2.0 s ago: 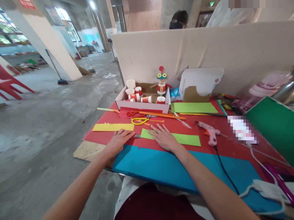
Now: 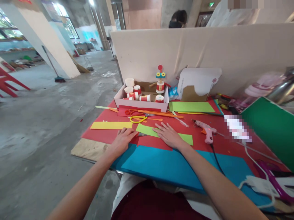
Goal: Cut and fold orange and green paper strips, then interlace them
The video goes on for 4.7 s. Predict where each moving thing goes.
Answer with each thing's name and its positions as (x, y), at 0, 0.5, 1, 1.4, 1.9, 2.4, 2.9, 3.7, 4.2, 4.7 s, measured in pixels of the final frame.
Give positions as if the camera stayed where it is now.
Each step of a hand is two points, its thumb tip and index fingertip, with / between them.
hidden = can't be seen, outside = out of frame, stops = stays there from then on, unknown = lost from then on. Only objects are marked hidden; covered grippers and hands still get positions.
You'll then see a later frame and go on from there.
green paper strip: (164, 134) (164, 134) (164, 135) (161, 134) (161, 134) (160, 134) (160, 134) (160, 134) (158, 132) (158, 131)
red utility knife: (138, 134) (141, 135) (143, 135) (143, 135) (146, 135) (150, 137) (153, 138) (159, 139) stops
left hand: (127, 138)/(139, 132) (130, 138)/(142, 134) (132, 138)/(143, 134) (132, 137)/(142, 133) (134, 138)/(145, 134) (139, 139)/(150, 136) (143, 141)/(153, 136) (148, 142)/(158, 138) stops
right hand: (157, 134)/(152, 129) (157, 134)/(152, 129) (155, 133)/(150, 128) (165, 136)/(159, 131) (165, 136)/(159, 132) (165, 136)/(159, 132) (166, 136)/(159, 131) (172, 137)/(165, 132) (171, 135)/(165, 130) (178, 141)/(172, 135)

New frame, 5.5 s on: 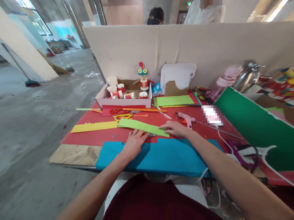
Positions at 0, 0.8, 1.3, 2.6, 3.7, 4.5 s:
green paper strip: (144, 127) (144, 127) (143, 128) (147, 133) (147, 133) (151, 134)
green paper strip: hidden hidden hidden (145, 127) (138, 111) (136, 110)
red utility knife: (150, 135) (157, 136) (157, 140) (92, 117) stops
left hand: (139, 140)/(150, 133) (146, 141)/(156, 135) (144, 143)/(154, 138) (134, 125)/(139, 122) (127, 108)/(131, 109) (144, 138)/(143, 138)
right hand: (164, 132)/(157, 128) (164, 131)/(158, 128) (164, 131)/(158, 128) (151, 144)/(149, 130) (151, 143)/(148, 137) (150, 139)/(146, 136)

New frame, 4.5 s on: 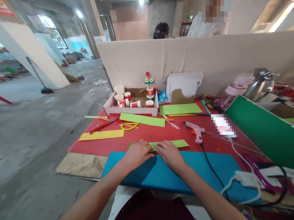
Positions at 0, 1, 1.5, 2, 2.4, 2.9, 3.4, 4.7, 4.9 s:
green paper strip: (142, 120) (142, 120) (144, 125) (145, 127) (145, 127) (138, 125) (129, 123) stops
left hand: (150, 149)/(150, 149) (142, 123)/(146, 122) (148, 129)/(148, 130) (147, 149)/(151, 146) (130, 129)/(127, 122) (122, 120)/(121, 122) (144, 145)/(145, 142) (140, 145)/(141, 149) (139, 142)/(139, 145)
right hand: (157, 150)/(153, 147) (158, 151)/(153, 148) (159, 151)/(153, 148) (158, 152)/(152, 148) (158, 151)/(153, 148) (158, 151)/(153, 147) (157, 151)/(153, 147) (164, 144)/(163, 148) (163, 143)/(163, 146)

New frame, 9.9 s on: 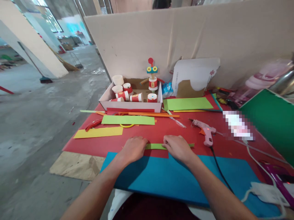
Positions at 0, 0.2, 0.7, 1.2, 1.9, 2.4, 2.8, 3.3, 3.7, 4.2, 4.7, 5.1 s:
left hand: (144, 144)/(145, 147) (144, 145)/(145, 147) (144, 144)/(145, 147) (151, 150)/(155, 147) (154, 160)/(163, 150) (157, 159)/(162, 150) (157, 161)/(166, 150) (158, 160)/(167, 149) (157, 159)/(167, 149) (158, 159)/(167, 149) (158, 161)/(167, 151) (158, 162)/(166, 151)
right hand: (163, 144)/(165, 146) (163, 143)/(165, 145) (165, 146)/(159, 150) (159, 157)/(154, 150) (185, 143)/(188, 136) (185, 145)/(187, 151) (186, 145)/(188, 150) (186, 146)/(189, 149) (188, 144)/(189, 144) (173, 143)/(178, 147) (169, 145)/(171, 147) (169, 145)/(171, 146)

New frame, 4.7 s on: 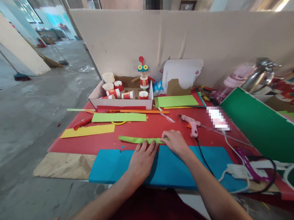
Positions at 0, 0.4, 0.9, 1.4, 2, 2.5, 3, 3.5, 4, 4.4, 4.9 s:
green paper strip: (151, 141) (151, 141) (150, 140) (150, 140) (150, 140) (150, 140) (150, 140) (149, 140) (147, 141) stops
left hand: (150, 154)/(158, 144) (150, 155)/(158, 145) (149, 153)/(158, 143) (150, 155)/(158, 144) (146, 154)/(155, 144) (146, 155)/(153, 144) (143, 154)/(155, 143) (141, 153)/(151, 144) (125, 142)/(128, 144) (124, 142)/(123, 147) (124, 141)/(120, 146)
right hand: (160, 139)/(162, 140) (160, 139)/(162, 140) (175, 133)/(175, 132) (156, 164)/(157, 143) (165, 158)/(168, 141) (148, 164)/(152, 143) (171, 153)/(174, 137) (146, 125)/(142, 130) (137, 144)/(137, 142) (139, 140)/(140, 143) (139, 141)/(141, 141)

